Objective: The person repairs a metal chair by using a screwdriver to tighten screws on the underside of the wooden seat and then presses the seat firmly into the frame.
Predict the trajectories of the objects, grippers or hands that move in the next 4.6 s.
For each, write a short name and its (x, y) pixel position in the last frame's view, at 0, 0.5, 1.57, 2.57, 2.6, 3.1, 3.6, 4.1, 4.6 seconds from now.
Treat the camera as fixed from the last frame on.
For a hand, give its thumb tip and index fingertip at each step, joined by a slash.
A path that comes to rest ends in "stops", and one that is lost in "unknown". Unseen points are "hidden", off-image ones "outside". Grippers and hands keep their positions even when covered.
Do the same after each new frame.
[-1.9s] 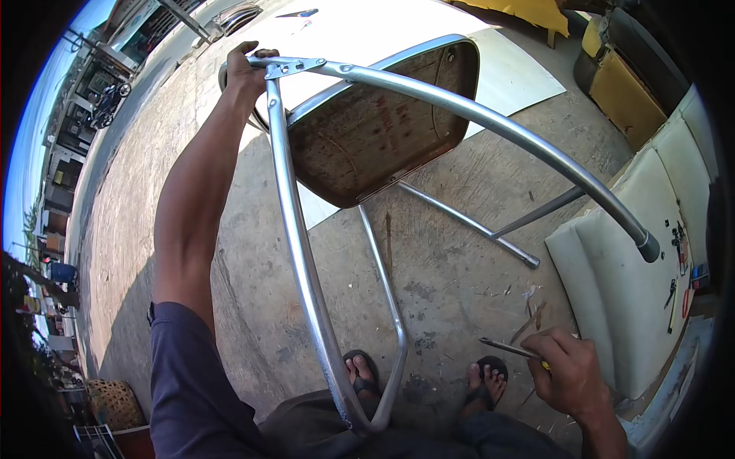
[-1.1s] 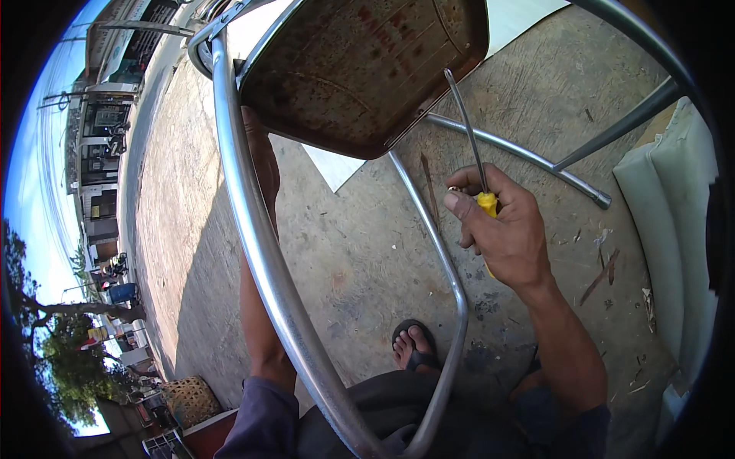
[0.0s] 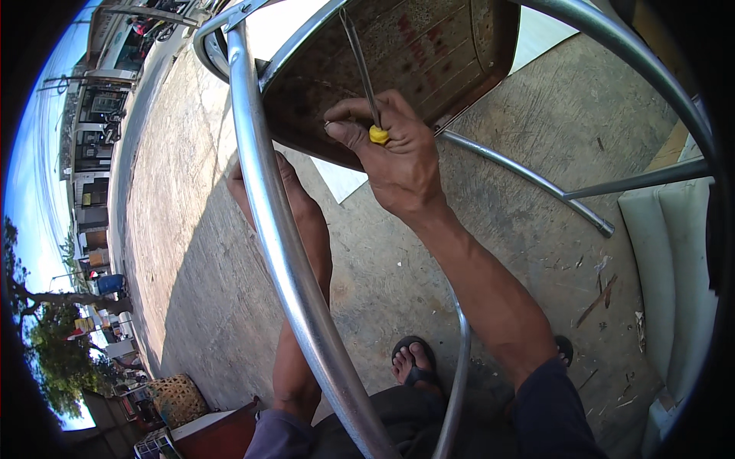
yellow-handled screwdriver: (377, 124) (371, 151) (316, 201) (339, 198) (335, 198) (295, 234) (442, 229) (411, 298) (409, 293)
metal folding chair: (388, 69) (388, 69) (391, 69) (412, 68) (412, 68) (397, 69) (427, 74) stops
small metal screw: (327, 123) hidden hidden hidden hidden hidden hidden (320, 226) (339, 235)
left hand: (268, 160)/(261, 153) (276, 146)/(245, 131) (286, 123)/(273, 104) (291, 120)/(285, 107) (291, 120)/(285, 107) (275, 124)/(267, 111) (270, 137)/(253, 127) (313, 225)/(300, 192) (333, 235)/(317, 190)
right hand: (331, 135)/(330, 118) (385, 188)/(382, 149) (311, 165)/(287, 167) (320, 156)/(304, 156) (318, 159)/(301, 160) (282, 172)/(267, 189) (430, 202)/(417, 192) (429, 318)/(417, 284) (433, 324)/(418, 291)

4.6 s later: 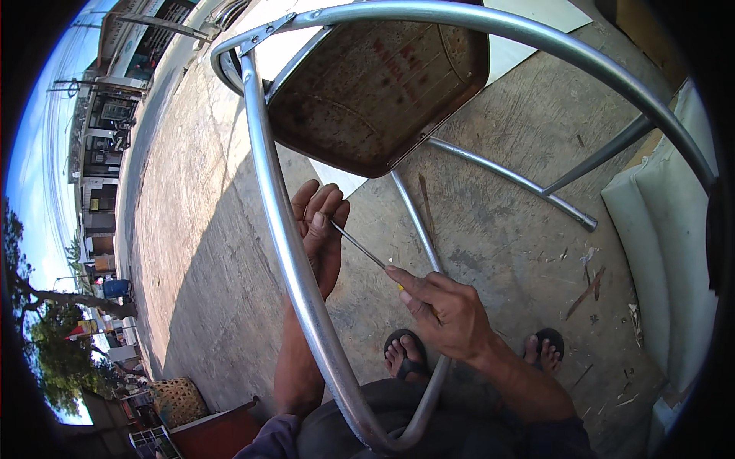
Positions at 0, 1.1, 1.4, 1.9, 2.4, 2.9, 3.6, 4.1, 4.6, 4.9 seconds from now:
yellow-handled screwdriver: (387, 270) (371, 195) (364, 167) (363, 155) (364, 137) (386, 134) (383, 142) (387, 144) (378, 153) (367, 166)
metal folding chair: (377, 92) (377, 92) (377, 92) (377, 92) (377, 92) (377, 75) (373, 77) (385, 71) (374, 71) (388, 75)
small metal screw: (328, 219) (305, 125) (304, 117) (302, 117) (303, 112) (304, 113) (302, 112) (307, 113) (304, 116) (309, 109)
left hand: (322, 217)/(312, 183) (294, 130)/(307, 116) (298, 121)/(307, 109) (299, 121)/(307, 109) (289, 151)/(280, 147) (294, 119)/(277, 105) (300, 115)/(283, 100) (302, 119)/(290, 106) (287, 126)/(273, 118) (304, 119)/(295, 109)
right hand: (410, 300)/(395, 267) (378, 206)/(372, 186) (375, 176)/(366, 151) (372, 167)/(368, 147) (385, 157)/(373, 131) (406, 150)/(379, 130) (400, 160)/(373, 139) (404, 158)/(371, 135) (377, 178)/(356, 147) (381, 180)/(384, 153)

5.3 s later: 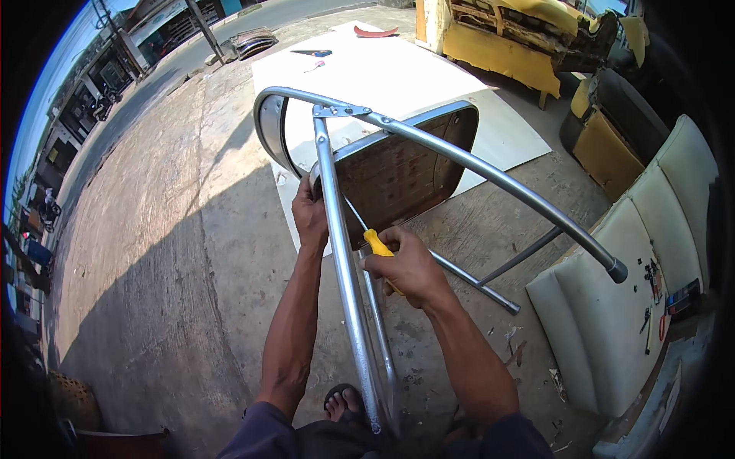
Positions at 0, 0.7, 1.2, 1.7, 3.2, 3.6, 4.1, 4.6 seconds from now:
yellow-handled screwdriver: (370, 235) (387, 237) (389, 231) (382, 233) (402, 250) (385, 237) (391, 233) (404, 253)
left hand: (328, 184)/(326, 172) (340, 190)/(332, 170) stops
right hand: (364, 254)/(375, 240) (387, 241)/(392, 239) (390, 243)/(400, 223) (384, 248)/(389, 237) (387, 247)/(392, 236) (387, 245)/(390, 237) (396, 249)/(405, 240) (394, 240)/(387, 242)

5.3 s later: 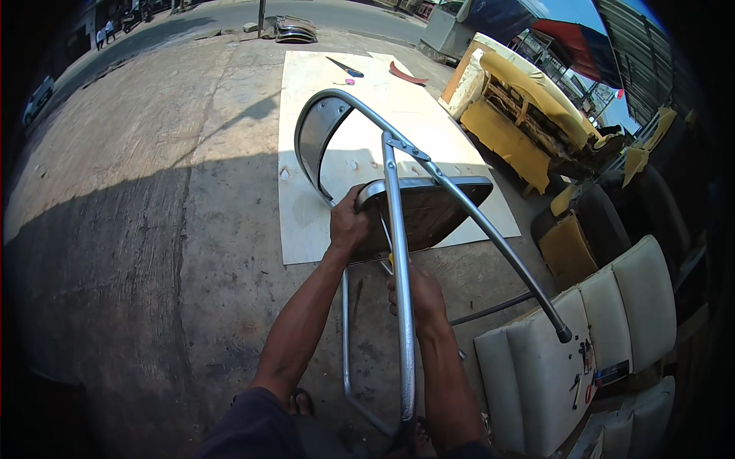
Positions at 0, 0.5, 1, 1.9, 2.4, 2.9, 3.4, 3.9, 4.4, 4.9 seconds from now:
yellow-handled screwdriver: (390, 259) (409, 274) (395, 258) (394, 260) (396, 252) (398, 255) (403, 258) (396, 257) (392, 257) (391, 249)
right hand: (404, 259)/(395, 263) (397, 264)/(410, 252) (405, 264)/(401, 268) (398, 270)/(406, 259) (400, 270)/(408, 256) (397, 269)/(401, 264) (407, 271)/(411, 257) (402, 263)/(400, 250) (390, 265)/(398, 252) (398, 255)/(385, 258)

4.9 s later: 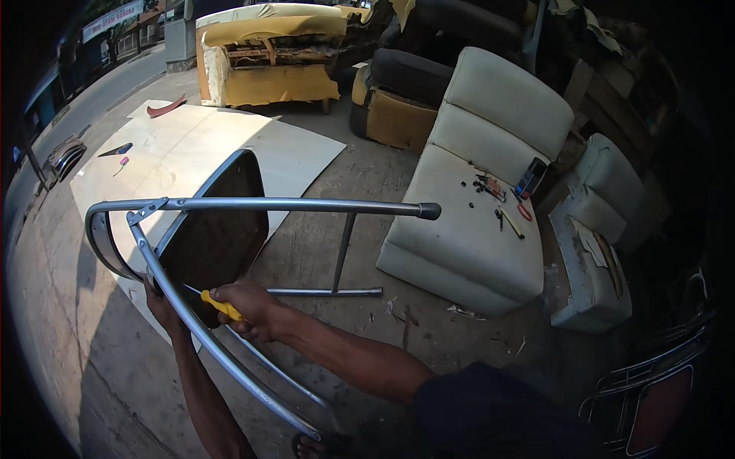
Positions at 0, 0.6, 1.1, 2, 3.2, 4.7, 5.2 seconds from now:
left hand: (166, 279)/(157, 267) (152, 283)/(150, 268) unknown
right hand: (215, 299)/(216, 305) (213, 298)/(207, 291) (223, 314)/(205, 290) (205, 317)/(203, 296) (227, 310)/(207, 285) (225, 313)/(217, 293) (229, 320)/(222, 300)

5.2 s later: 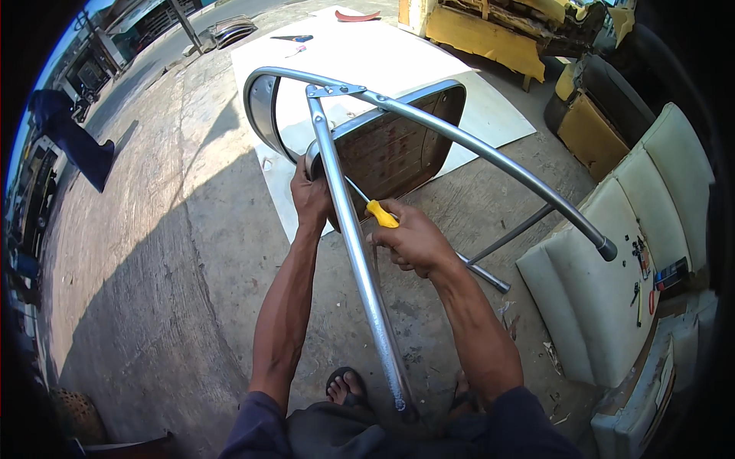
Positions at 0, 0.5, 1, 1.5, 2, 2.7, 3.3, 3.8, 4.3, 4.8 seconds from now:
yellow-handled screwdriver: (373, 208) (509, 216) (523, 323) (531, 356) (501, 361) (412, 308) (394, 308) (371, 256) stops
small metal screw: hidden hidden hidden hidden (426, 350) (375, 261) (368, 257) (335, 220) stops
left hand: (329, 163)/(325, 152) (348, 214)/(338, 206) (343, 242)/(336, 232) (399, 330)/(400, 324) (429, 343)/(424, 348) (374, 263)/(379, 260) (363, 253)/(371, 255) (332, 220)/(340, 217) (330, 219)/(335, 215) (337, 221)/(341, 217)
right hand: (375, 238)/(373, 214) (487, 268)/(489, 256) (517, 337)/(525, 333) (523, 354)/(527, 348) (504, 366)/(506, 355) (413, 324)/(421, 304) (399, 315)/(396, 306) (374, 264)/(374, 262) (377, 257)/(378, 252) (373, 258)/(376, 254)

